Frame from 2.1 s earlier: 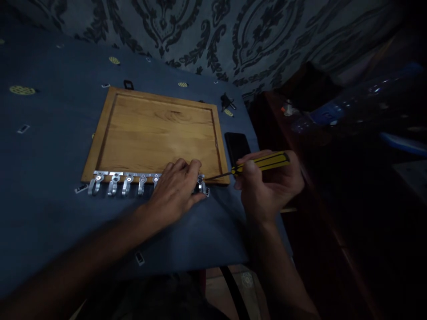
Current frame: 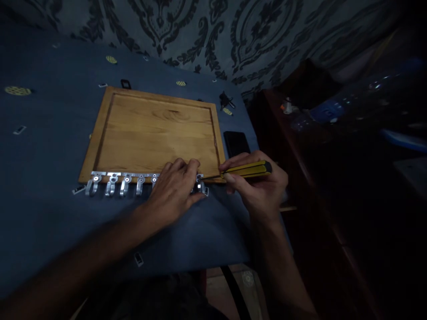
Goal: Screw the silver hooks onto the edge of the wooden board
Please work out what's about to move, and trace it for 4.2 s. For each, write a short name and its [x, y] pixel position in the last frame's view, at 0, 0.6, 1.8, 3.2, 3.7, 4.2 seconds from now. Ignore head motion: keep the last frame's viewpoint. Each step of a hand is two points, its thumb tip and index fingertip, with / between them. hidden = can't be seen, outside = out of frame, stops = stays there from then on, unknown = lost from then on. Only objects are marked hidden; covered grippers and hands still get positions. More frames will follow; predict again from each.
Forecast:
yellow and black screwdriver: [244, 170] [242, 169] [244, 158] [232, 166] [235, 164] [238, 161]
left hand: [199, 192]/[199, 172] [199, 193]/[198, 173] [198, 191]/[201, 172] [201, 192]/[200, 170] stops
right hand: [220, 172]/[231, 171] [229, 168]/[242, 171] [227, 157]/[241, 165] [212, 165]/[219, 164] unknown

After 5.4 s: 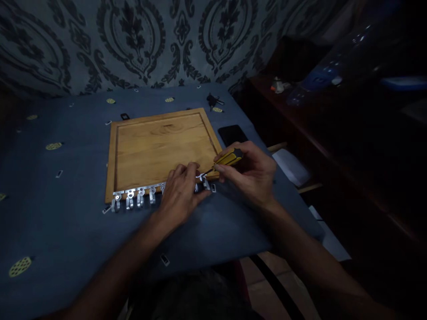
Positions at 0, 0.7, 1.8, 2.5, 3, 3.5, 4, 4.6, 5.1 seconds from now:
yellow and black screwdriver: [225, 160] [226, 157] [226, 157] [242, 149] [227, 156] [222, 154] [219, 157] [217, 159] [237, 155]
right hand: [210, 166]/[223, 159] [207, 161]/[220, 159] [211, 163]/[210, 154] [220, 153]/[234, 158] [212, 159]/[225, 163] [214, 162]/[212, 147] [204, 163]/[222, 160] [207, 164]/[212, 164] [230, 155]/[232, 154]

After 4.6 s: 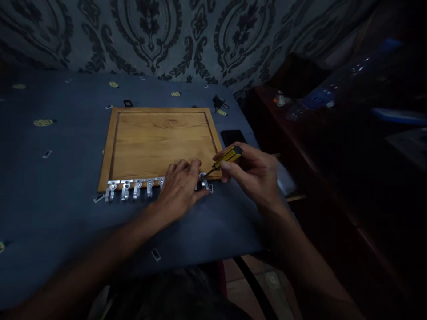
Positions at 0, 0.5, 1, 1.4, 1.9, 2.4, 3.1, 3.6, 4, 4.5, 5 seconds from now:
yellow and black screwdriver: [225, 158] [246, 157] [233, 157] [228, 156] [228, 157] [234, 157] [229, 158] [227, 159] [235, 161] stops
right hand: [215, 162]/[218, 163] [239, 156]/[241, 156] [229, 156]/[232, 159] [217, 160]/[221, 154] [211, 159]/[230, 165] [217, 157]/[233, 162] [212, 161]/[221, 154] [212, 162]/[223, 165] [223, 159]/[232, 164] [221, 160]/[228, 163] [219, 162]/[225, 162]

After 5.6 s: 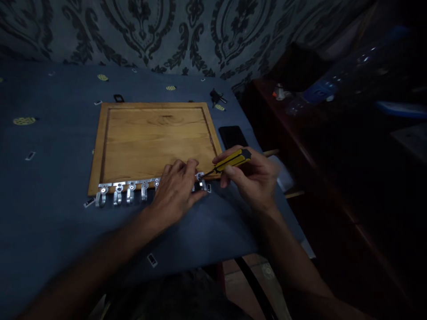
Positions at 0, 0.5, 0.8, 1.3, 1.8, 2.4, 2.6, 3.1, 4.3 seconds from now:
yellow and black screwdriver: [229, 162] [235, 165] [244, 162] [235, 161] [232, 165] [242, 162] [239, 162] [234, 163] [241, 160]
right hand: [221, 165]/[218, 161] [230, 163]/[232, 161] [239, 160]/[239, 158] [224, 161]/[228, 163] [212, 164]/[233, 170] [230, 160]/[242, 167] [226, 161]/[238, 167] [221, 165]/[226, 156] [231, 159]/[235, 166]

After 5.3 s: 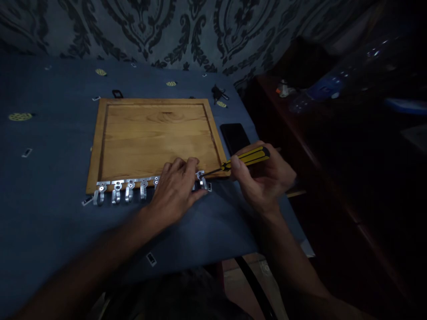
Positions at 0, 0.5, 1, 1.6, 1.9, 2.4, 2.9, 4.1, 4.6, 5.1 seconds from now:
yellow and black screwdriver: [242, 159] [247, 163] [237, 162] [231, 164] [235, 160] [235, 163] [238, 157] [232, 157] [241, 159] [234, 160]
right hand: [229, 157]/[234, 164] [235, 158]/[237, 162] [223, 164]/[223, 160] [212, 162]/[225, 168] [220, 159]/[223, 155] [218, 164]/[221, 165] [227, 158]/[226, 156] [219, 161]/[215, 156] [220, 158]/[231, 164] [216, 161]/[225, 165]

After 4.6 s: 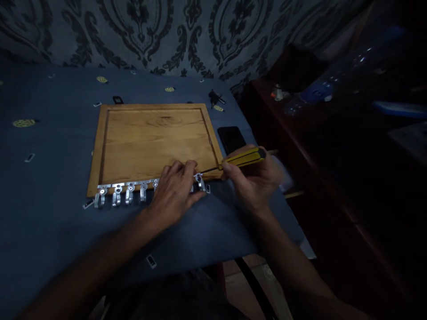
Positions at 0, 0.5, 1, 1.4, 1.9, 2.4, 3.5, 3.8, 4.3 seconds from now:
yellow and black screwdriver: [237, 161] [231, 162] [224, 160] [226, 159] [234, 157] [226, 158] [226, 157] [223, 160] [240, 153]
right hand: [217, 161]/[228, 166] [214, 163]/[223, 166] [213, 167]/[209, 158] [207, 162]/[221, 168] [218, 158]/[223, 164] [210, 162]/[216, 163] [217, 162]/[213, 151] [206, 165]/[217, 165] [235, 151]/[229, 148]

